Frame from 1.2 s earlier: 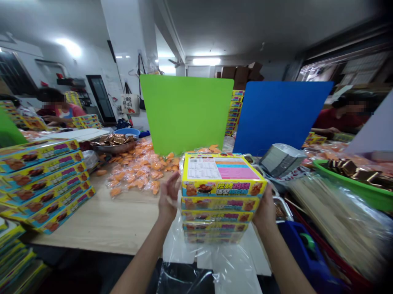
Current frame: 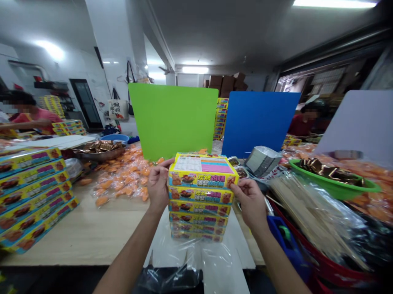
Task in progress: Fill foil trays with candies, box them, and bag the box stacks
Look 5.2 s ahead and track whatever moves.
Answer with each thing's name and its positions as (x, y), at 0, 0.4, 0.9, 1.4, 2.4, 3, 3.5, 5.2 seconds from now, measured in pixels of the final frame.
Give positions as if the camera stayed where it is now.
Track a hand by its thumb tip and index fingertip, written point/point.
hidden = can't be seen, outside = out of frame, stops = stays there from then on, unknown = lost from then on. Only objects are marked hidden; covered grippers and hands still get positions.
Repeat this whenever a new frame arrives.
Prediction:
display carton of six colorful boxes: (201, 198) (200, 199) (202, 202) (207, 191) (197, 168) (204, 213) (201, 242) (201, 242)
clear plastic bag: (200, 225) (196, 224) (200, 208) (203, 176) (199, 138) (204, 217) outside outside
left hand: (165, 169)/(167, 173) (166, 182)/(165, 183) (169, 154)/(166, 158) (157, 126)/(156, 133) (166, 86)/(166, 91) (156, 213)/(151, 217) outside outside
right hand: (232, 184)/(239, 185) (231, 198)/(236, 198) (234, 153)/(240, 157) (246, 122)/(255, 127) (236, 82)/(243, 90) (256, 218)/(262, 219) outside outside

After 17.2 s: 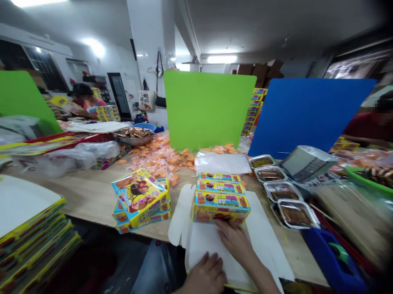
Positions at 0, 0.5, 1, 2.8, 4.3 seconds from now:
yellow and blue candy box: (141, 194) (141, 194) (141, 189) (227, 222) (227, 222)
yellow and blue candy box: (141, 215) (141, 215) (141, 215) (221, 264) (229, 226)
yellow and blue candy box: (144, 224) (144, 224) (144, 224) (139, 225) (232, 261)
left hand: (224, 281)/(222, 273) (116, 178)/(113, 170) (121, 188)/(124, 190) (126, 221)/(123, 221) (221, 293)/(227, 228)
right hand: (223, 230)/(214, 220) (166, 218)/(174, 201) (158, 181)/(162, 180) (239, 279)/(228, 250) (239, 289)/(245, 234)

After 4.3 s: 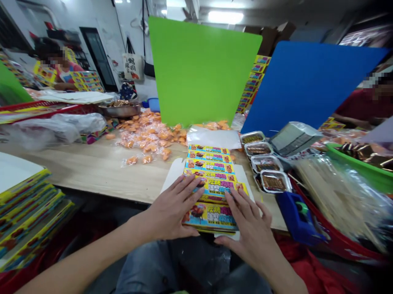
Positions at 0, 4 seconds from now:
right hand: (216, 234)/(226, 195) outside/(280, 206)

